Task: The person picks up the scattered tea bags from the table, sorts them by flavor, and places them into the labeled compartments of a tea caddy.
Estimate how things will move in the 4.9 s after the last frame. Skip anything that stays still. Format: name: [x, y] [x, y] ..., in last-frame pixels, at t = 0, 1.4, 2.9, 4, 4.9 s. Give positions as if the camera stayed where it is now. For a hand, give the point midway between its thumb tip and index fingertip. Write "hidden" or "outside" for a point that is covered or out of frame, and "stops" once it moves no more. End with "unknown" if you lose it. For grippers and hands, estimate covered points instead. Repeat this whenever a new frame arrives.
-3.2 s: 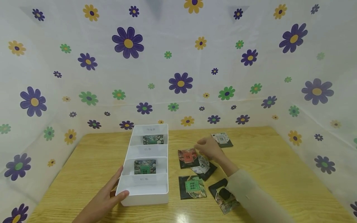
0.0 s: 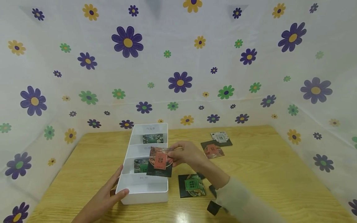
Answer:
red tea bag: [160, 162] [145, 183] stops
right hand: [169, 152] [152, 174] [199, 144] [219, 143] [217, 153]

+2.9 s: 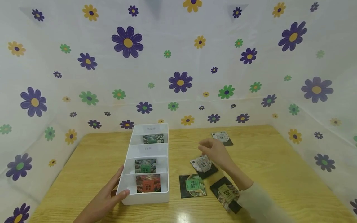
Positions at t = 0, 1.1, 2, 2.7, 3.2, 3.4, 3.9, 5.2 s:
red tea bag: [213, 149] [213, 149] [212, 150] [215, 150] [219, 146] [219, 146] [217, 144] [169, 158]
right hand: [199, 144] [219, 143] [218, 153] [221, 149] [221, 142] [221, 141] [218, 144] [175, 149]

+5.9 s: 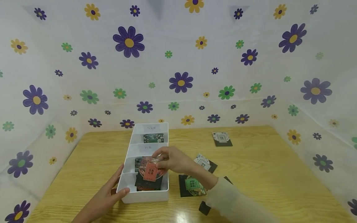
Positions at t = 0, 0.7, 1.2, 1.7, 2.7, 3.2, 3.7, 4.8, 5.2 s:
red tea bag: [150, 173] [148, 183] stops
white tea bag: [205, 164] [205, 164] [205, 164] [205, 164] [205, 164] [204, 168] [204, 168] [200, 147] [187, 137]
right hand: [156, 161] [155, 173] [163, 161] [194, 144] [211, 152] [209, 163] [209, 164] [203, 144] [192, 134]

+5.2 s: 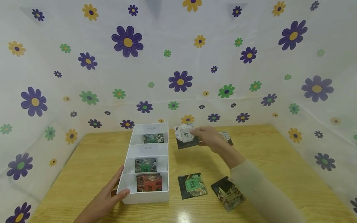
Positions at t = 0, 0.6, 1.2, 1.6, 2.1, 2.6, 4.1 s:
white tea bag: [187, 136] [164, 132] [153, 140] [150, 144] [151, 150] [155, 150] [155, 150]
right hand: [192, 133] [172, 131] [162, 137] [160, 143] [164, 147] [167, 136] [227, 131]

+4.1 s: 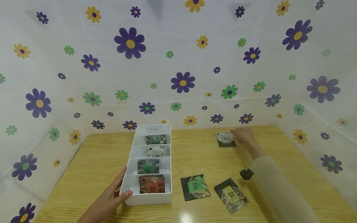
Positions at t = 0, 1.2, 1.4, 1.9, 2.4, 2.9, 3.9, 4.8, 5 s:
white tea bag: [225, 139] [225, 141] [225, 142] [224, 140] [216, 138] [202, 133] [161, 143] [158, 152] [159, 151]
right hand: [230, 132] [225, 141] [225, 141] [225, 137] [218, 134] [205, 127] [168, 133] [164, 142] [169, 138]

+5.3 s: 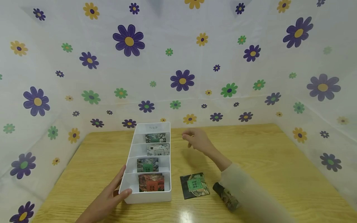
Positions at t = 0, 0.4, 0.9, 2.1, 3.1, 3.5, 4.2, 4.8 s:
yellow tea bag: [226, 197] [226, 197] [226, 197] [230, 194] [226, 185] [222, 173] [208, 141] [180, 118]
right hand: [183, 135] [198, 139] [214, 157] [220, 183] [226, 173] [222, 162] [211, 136] [186, 117]

